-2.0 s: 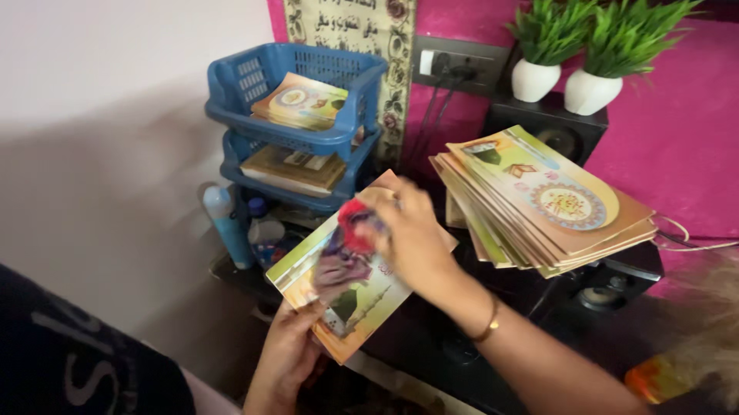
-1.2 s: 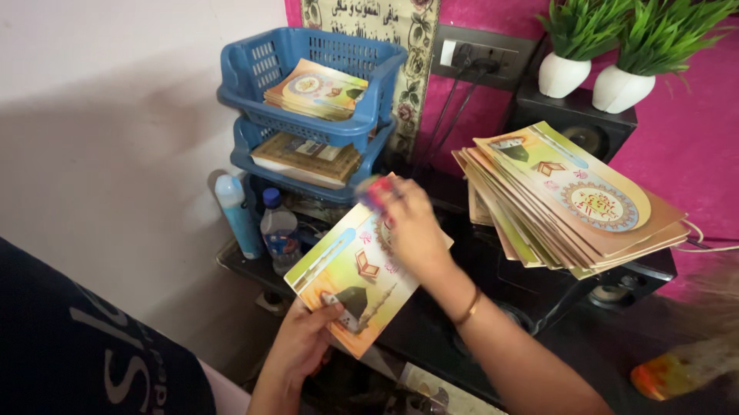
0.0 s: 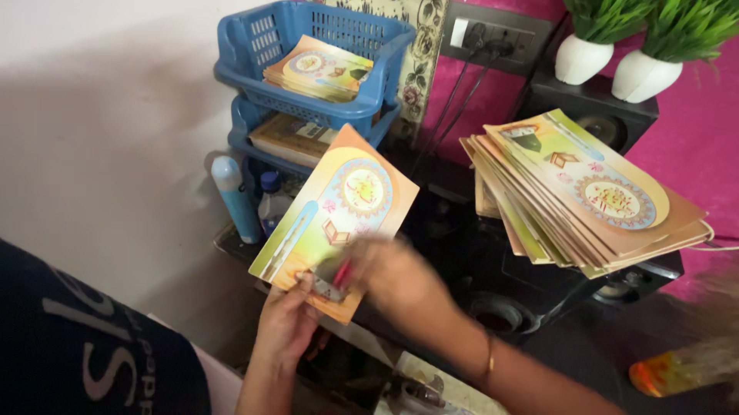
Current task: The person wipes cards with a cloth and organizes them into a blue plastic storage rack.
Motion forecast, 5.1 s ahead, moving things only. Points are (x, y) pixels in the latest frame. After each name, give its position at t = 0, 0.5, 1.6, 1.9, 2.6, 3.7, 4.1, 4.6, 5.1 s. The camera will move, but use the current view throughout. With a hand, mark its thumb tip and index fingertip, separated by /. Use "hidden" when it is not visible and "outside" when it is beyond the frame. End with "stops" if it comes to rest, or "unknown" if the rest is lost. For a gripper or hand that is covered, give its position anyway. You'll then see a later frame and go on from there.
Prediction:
orange and green illustrated booklet: (337, 224) (337, 235) (378, 266) (377, 274) (337, 241) (326, 264) (360, 257) (364, 268) (388, 280)
purple and red cloth: (344, 271) (397, 287) (374, 190) (372, 183) (353, 292) (416, 348) (394, 352) (365, 306) (332, 252)
left hand: (307, 278)/(309, 260) (303, 279)/(305, 256) (357, 271)/(362, 248) (358, 284)/(365, 261) (331, 262)/(330, 240) (301, 260)/(312, 243) (334, 254)/(340, 239) (345, 259)/(348, 242) (354, 272)/(362, 254)
right hand: (366, 285)/(356, 271) (410, 252)/(396, 258) (373, 219)/(367, 199) (373, 224)/(360, 204) (378, 307)/(370, 296) (445, 349)/(412, 337) (388, 324)/(390, 291) (380, 342)/(365, 308) (378, 250)/(354, 233)

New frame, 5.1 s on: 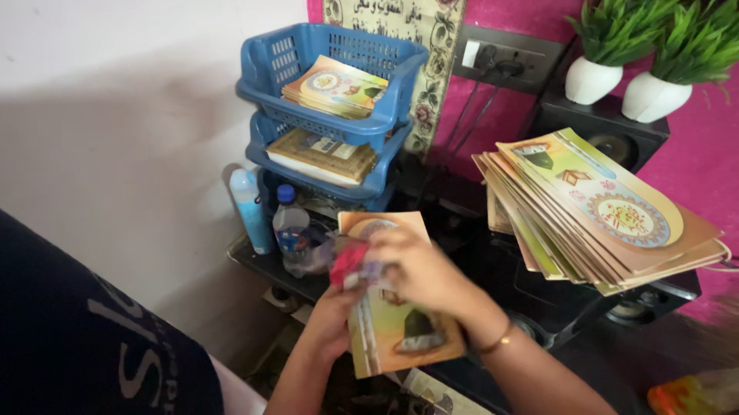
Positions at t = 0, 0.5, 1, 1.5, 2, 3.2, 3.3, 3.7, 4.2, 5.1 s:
orange and green illustrated booklet: (398, 290) (367, 269) (370, 270) (375, 261) (391, 288) (393, 287) (382, 288) (374, 288) (381, 275) (313, 235)
purple and red cloth: (345, 261) (374, 370) (355, 262) (361, 282) (402, 240) (341, 246) (393, 213) (380, 227) (436, 206) (390, 349)
left hand: (365, 281)/(373, 264) (326, 256)/(343, 243) (334, 266)/(353, 253) (339, 249)/(364, 245) (347, 262)/(370, 256) (363, 278)/(374, 272) (357, 279)/(366, 272) (349, 280)/(352, 264) (347, 281)/(350, 266) (284, 249)/(287, 232)
right hand: (391, 260)/(367, 242) (402, 346)/(375, 340) (370, 309)/(373, 290) (378, 297)/(364, 267) (402, 272)/(390, 239) (382, 246)/(364, 224) (408, 229)/(395, 205) (414, 236)/(402, 214) (464, 216)/(465, 191) (428, 315)/(393, 294)

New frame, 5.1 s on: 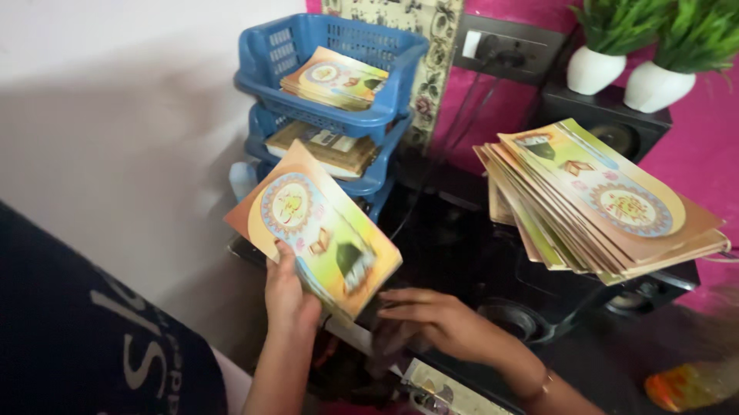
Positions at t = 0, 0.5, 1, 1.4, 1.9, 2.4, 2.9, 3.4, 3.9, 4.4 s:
orange and green illustrated booklet: (314, 231) (336, 242) (382, 256) (387, 284) (371, 270) (379, 274) (370, 263) (381, 287) (372, 284) (354, 259)
purple and red cloth: (390, 341) (350, 353) (445, 217) (399, 219) (392, 224) (395, 222) (365, 262) (417, 213) (411, 214) (363, 360)
left hand: (285, 244)/(288, 228) (315, 253)/(323, 246) (340, 248)/(351, 238) (348, 257)/(359, 251) (328, 250)/(340, 244) (340, 248)/(353, 244) (337, 244)/(346, 240) (359, 263)/(364, 248) (339, 267)/(343, 253) (313, 244)/(322, 234)
right hand: (428, 308)/(393, 287) (385, 355)/(375, 341) (449, 272)/(441, 248) (411, 267)/(395, 244) (411, 266)/(391, 244) (415, 256)/(397, 231) (401, 292)/(385, 276) (435, 224)/(421, 206) (421, 226)/(409, 195) (379, 366)/(355, 358)

